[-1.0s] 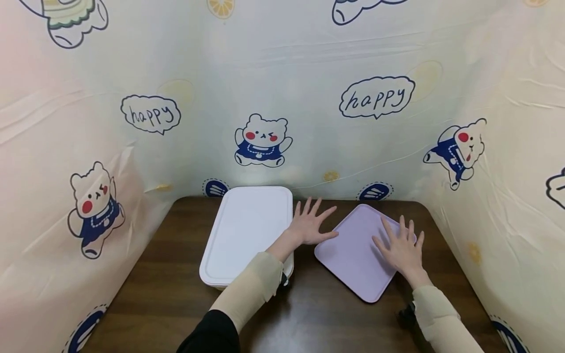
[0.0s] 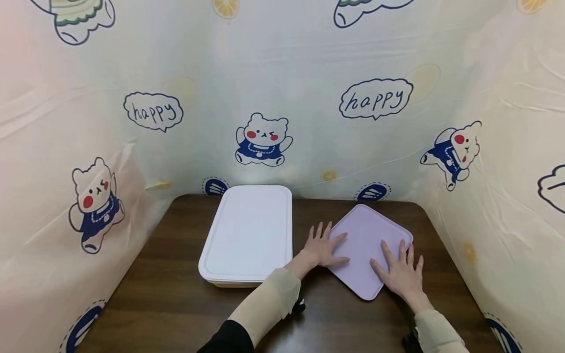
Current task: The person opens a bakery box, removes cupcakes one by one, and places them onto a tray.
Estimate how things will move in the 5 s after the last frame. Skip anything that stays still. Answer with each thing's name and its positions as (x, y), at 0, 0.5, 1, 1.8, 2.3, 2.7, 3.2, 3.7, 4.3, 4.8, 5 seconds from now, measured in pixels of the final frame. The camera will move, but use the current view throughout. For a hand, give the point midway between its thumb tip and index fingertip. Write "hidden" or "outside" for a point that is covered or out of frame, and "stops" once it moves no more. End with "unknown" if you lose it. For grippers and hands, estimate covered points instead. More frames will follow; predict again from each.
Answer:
purple tray: (365, 251) (365, 251) (366, 250) (367, 246) (369, 249) (369, 248) (373, 248) stops
right hand: (369, 253) (372, 257) (372, 257) (376, 251) (376, 251) (376, 251) (378, 256) (383, 256) (381, 246) (362, 234) (353, 229)

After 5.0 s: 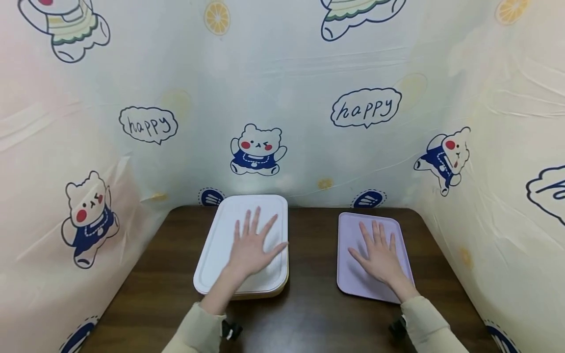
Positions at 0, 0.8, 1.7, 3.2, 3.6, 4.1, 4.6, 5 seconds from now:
white box lid: (245, 242) (245, 242) (250, 242) (272, 240) (281, 240) (281, 238) (275, 234) (264, 233)
yellow bakery box: (245, 251) (245, 251) (248, 251) (273, 249) (281, 249) stops
left hand: (273, 230) (216, 241) (219, 241) (241, 239) (249, 239) (248, 237) unknown
right hand: (348, 236) (282, 238) (267, 245) (290, 240) (299, 241) (298, 238) (292, 235) (281, 233)

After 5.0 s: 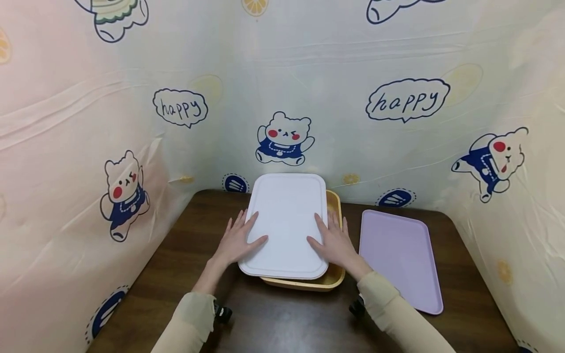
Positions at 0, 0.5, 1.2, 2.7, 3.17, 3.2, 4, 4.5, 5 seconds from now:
white box lid: (286, 225) (261, 224) (228, 227) (219, 243) (220, 244) stops
right hand: (304, 226) (278, 224) (245, 226) (232, 254) (234, 247) (234, 245) (279, 210) (293, 209) (301, 207)

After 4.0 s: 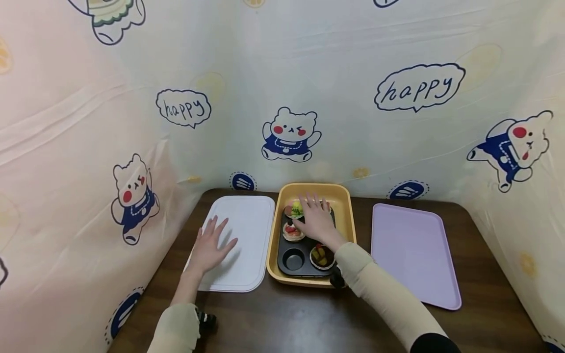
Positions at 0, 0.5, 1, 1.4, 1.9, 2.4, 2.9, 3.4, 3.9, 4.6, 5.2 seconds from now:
cream cupcake with red and yellow fruit: (319, 209) (319, 209) (319, 209) (320, 209) (319, 208) (320, 209) (320, 209) (320, 207) (323, 200) (327, 197) (327, 197)
left hand: (223, 230) (256, 235) (276, 251) (281, 256) unknown
right hand: (288, 208) (302, 206) (309, 203) (309, 208) (309, 214) (311, 215) (311, 215) (311, 210) (315, 200) stops

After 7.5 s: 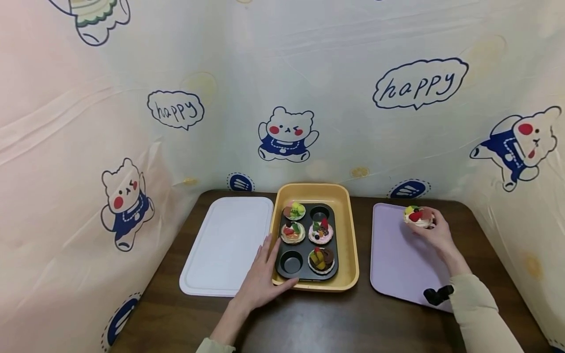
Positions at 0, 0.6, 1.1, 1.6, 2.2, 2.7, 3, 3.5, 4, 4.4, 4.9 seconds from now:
right hand: (410, 217) (417, 220) (415, 221) (419, 221) (419, 222) (402, 212) (378, 210) (346, 214) (324, 225) (315, 230) (312, 233)

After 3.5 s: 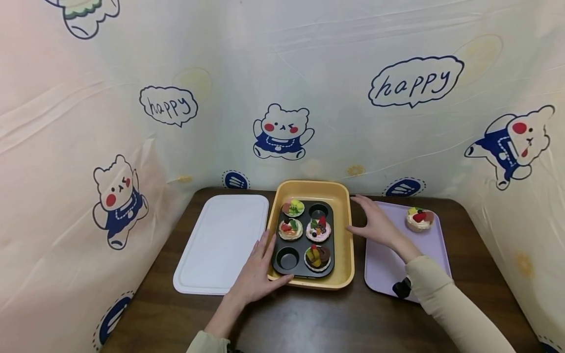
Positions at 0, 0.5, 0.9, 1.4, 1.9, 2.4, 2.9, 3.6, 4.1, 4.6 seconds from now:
pink frosted berry cupcake: (318, 229) (318, 229) (318, 229) (318, 231) (318, 230) (318, 229) (319, 222) (321, 217) (322, 214) (330, 206)
right hand: (341, 213) (319, 223) (311, 228) (307, 231) (307, 233) (308, 231) (308, 224) (309, 219) (309, 215) (317, 207)

